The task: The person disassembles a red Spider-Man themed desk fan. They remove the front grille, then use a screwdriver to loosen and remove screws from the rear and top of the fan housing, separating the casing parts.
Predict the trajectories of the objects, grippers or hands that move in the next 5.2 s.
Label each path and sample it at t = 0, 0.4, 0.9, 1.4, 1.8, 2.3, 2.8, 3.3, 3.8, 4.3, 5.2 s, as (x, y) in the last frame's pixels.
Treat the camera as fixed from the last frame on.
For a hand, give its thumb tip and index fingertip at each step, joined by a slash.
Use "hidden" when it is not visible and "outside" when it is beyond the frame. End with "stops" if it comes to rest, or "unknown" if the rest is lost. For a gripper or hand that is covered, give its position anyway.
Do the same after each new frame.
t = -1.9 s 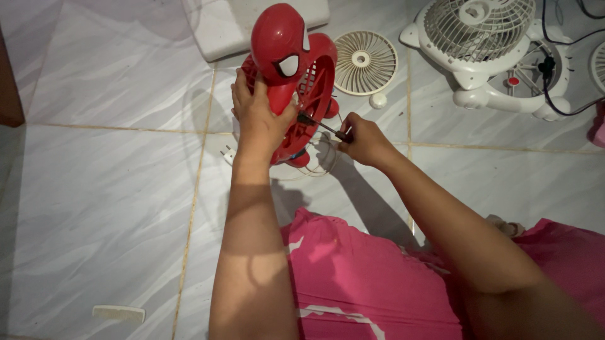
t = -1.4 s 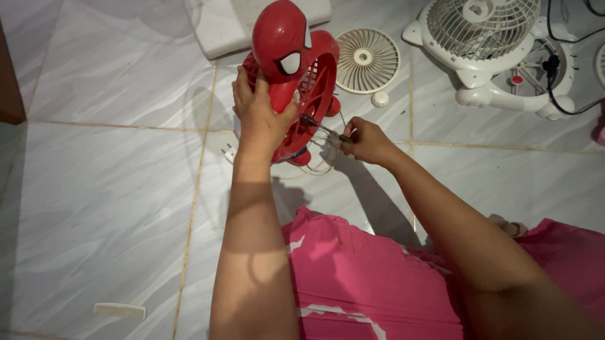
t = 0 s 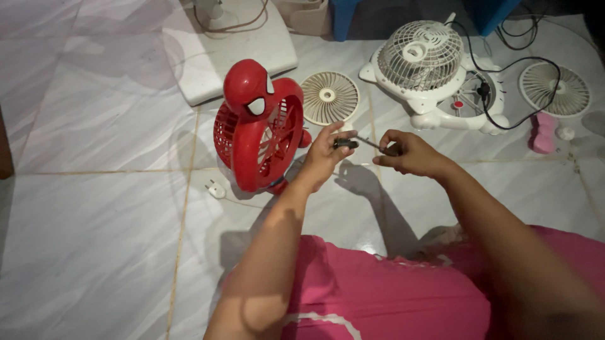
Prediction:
red Spider-Man desk fan: (259, 127) (259, 127) (259, 127) (259, 127) (259, 127) (259, 127) (250, 125) (236, 138) (229, 144) (242, 142) (216, 134)
purple-handled screwdriver: (380, 148) (362, 140) (381, 139) (373, 133) (376, 129) (326, 136) (276, 140) (314, 136) (277, 155) (284, 125) (266, 119)
small black knob: (344, 144) (343, 155) (339, 159) (345, 150) (354, 148) (343, 146) stops
left hand: (346, 150)/(344, 126) (351, 161)/(345, 135) (346, 166)/(339, 151) (349, 154)/(345, 143) (356, 153)/(354, 142) (274, 102)/(264, 79) (255, 94)/(215, 67) (206, 115)/(184, 82) (215, 114)/(165, 88) (235, 120)/(208, 81) (154, 82)/(141, 66)
right hand: (375, 160)/(383, 154) (354, 155)/(348, 149) (375, 148)/(376, 147) (372, 142)/(374, 141) (371, 133)/(371, 135) (316, 139)/(309, 141) (263, 145)/(265, 130) (296, 138)/(299, 128) (280, 159)/(273, 157) (294, 139)/(285, 115) (284, 136)/(275, 115)

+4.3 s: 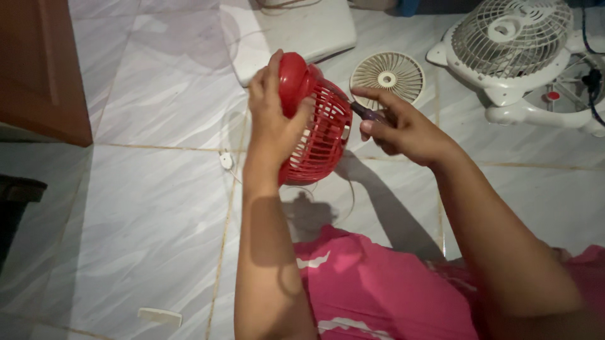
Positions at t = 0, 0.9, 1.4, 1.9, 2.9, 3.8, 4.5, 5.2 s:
red Spider-Man desk fan: (307, 123) (282, 111) (293, 118) (295, 118) (298, 120) (305, 113) (301, 114) (300, 114)
purple-handled screwdriver: (357, 108) (339, 100) (316, 100) (321, 100) (321, 102) (338, 75) (338, 80) (335, 84)
left hand: (304, 100)/(281, 55) (227, 55)/(216, 39) (263, 66)/(245, 45) (266, 70)/(249, 49) (275, 71)/(255, 50) (292, 76)/(301, 65) (293, 76)/(298, 66) (297, 77)/(298, 70)
right hand: (367, 125)/(359, 97) (358, 122)/(349, 96) (339, 112)/(327, 100) (342, 109)/(330, 100) (331, 118)/(329, 94) (366, 68)/(367, 58) (359, 87)/(361, 69) (362, 82)/(358, 92)

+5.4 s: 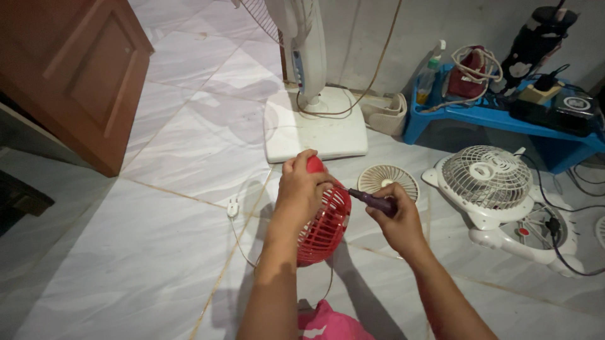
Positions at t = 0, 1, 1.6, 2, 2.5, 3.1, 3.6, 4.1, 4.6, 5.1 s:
red Spider-Man desk fan: (320, 214) (321, 215) (319, 215) (348, 221) (345, 223) (288, 218) (289, 239) (289, 238) (290, 234) (303, 221)
purple-handled screwdriver: (356, 194) (354, 194) (372, 197) (428, 196) (406, 185) (338, 210) (301, 207) (301, 204) (309, 196) (339, 215)
left hand: (328, 187)/(332, 180) (323, 187)/(331, 179) (321, 189)/(320, 152) (405, 233)/(404, 182) (366, 208)/(367, 172) (258, 169)/(255, 160) (249, 173)/(254, 168) (253, 173)/(258, 168) (261, 171)/(264, 166) (297, 176)/(295, 164)
right hand: (368, 208)/(377, 201) (367, 209)/(375, 195) (376, 199)/(380, 207) (435, 200)/(410, 193) (404, 193)/(382, 195) (352, 223)/(351, 209) (308, 219)/(311, 207) (310, 218)/(312, 204) (323, 211)/(323, 189) (349, 230)/(348, 210)

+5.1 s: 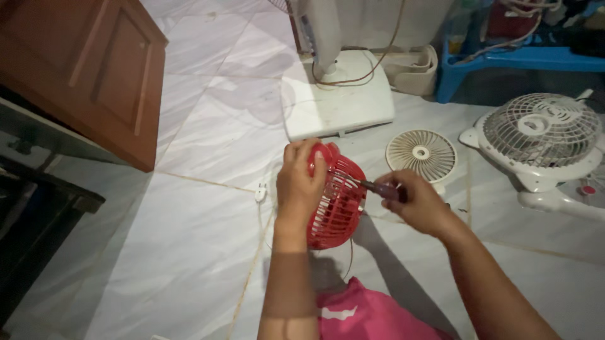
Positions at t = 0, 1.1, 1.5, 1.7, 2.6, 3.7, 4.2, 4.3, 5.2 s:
red Spider-Man desk fan: (331, 196) (343, 197) (342, 197) (342, 197) (339, 197) (384, 200) (380, 214) (365, 209) (344, 237)
purple-handled screwdriver: (370, 185) (373, 174) (374, 172) (375, 172) (374, 171) (468, 180) (435, 168) (413, 172) (362, 185)
left hand: (319, 150)/(316, 137) (340, 171)/(346, 160) (340, 170)/(345, 158) (339, 168)/(345, 159) (336, 172)/(324, 132) (475, 190)/(445, 142) (384, 167)/(378, 149) (342, 160)/(343, 146) (292, 173)/(308, 163)
right hand: (382, 200)/(379, 179) (384, 188)/(390, 167) (382, 184)/(391, 169) (378, 188)/(393, 155) (384, 178)/(386, 167) (473, 177)/(450, 167) (427, 173)/(405, 164) (397, 180)/(385, 175) (374, 192)/(391, 178)

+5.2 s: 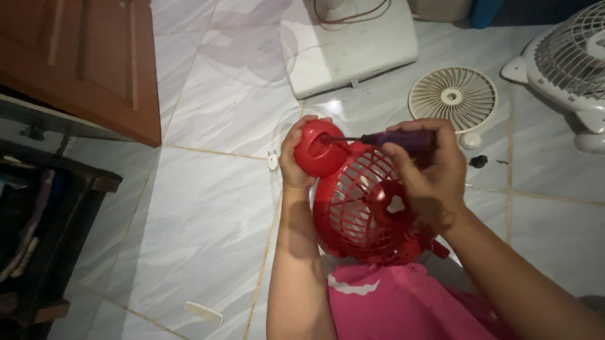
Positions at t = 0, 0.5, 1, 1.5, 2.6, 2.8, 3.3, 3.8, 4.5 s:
purple-handled screwdriver: (373, 140) (368, 145) (360, 146) (361, 150) (362, 146) (363, 150) (366, 143) (369, 148) (397, 137)
right hand: (388, 147)/(409, 127) (380, 154)/(397, 136) (377, 160)/(383, 135) (381, 167)/(371, 137) (378, 170)/(369, 151) (376, 152)/(385, 117) (375, 161)/(389, 125) (385, 172)/(386, 133) (398, 154)/(409, 139)

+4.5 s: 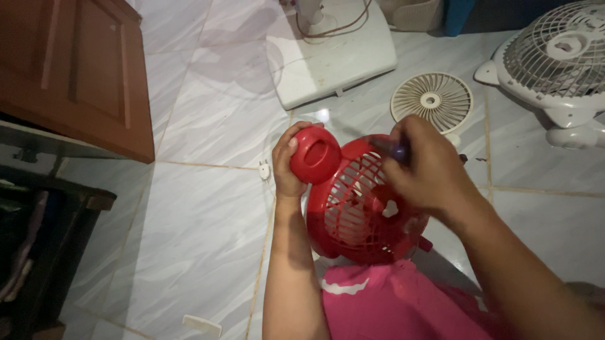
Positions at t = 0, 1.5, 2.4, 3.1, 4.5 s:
red Spider-Man desk fan: (357, 196) (332, 162) (327, 159) (348, 156) (352, 142)
purple-handled screwdriver: (380, 144) (438, 150) (392, 145) (390, 137) (407, 128)
left hand: (292, 142)/(308, 124) (402, 189)/(408, 138) (375, 159)/(366, 122) (362, 156)/(357, 120) (375, 151)/(375, 134)
right hand: (382, 160)/(392, 145) (417, 149)/(400, 142) (381, 146)/(371, 158) (373, 137)/(371, 155) (389, 120)/(381, 140)

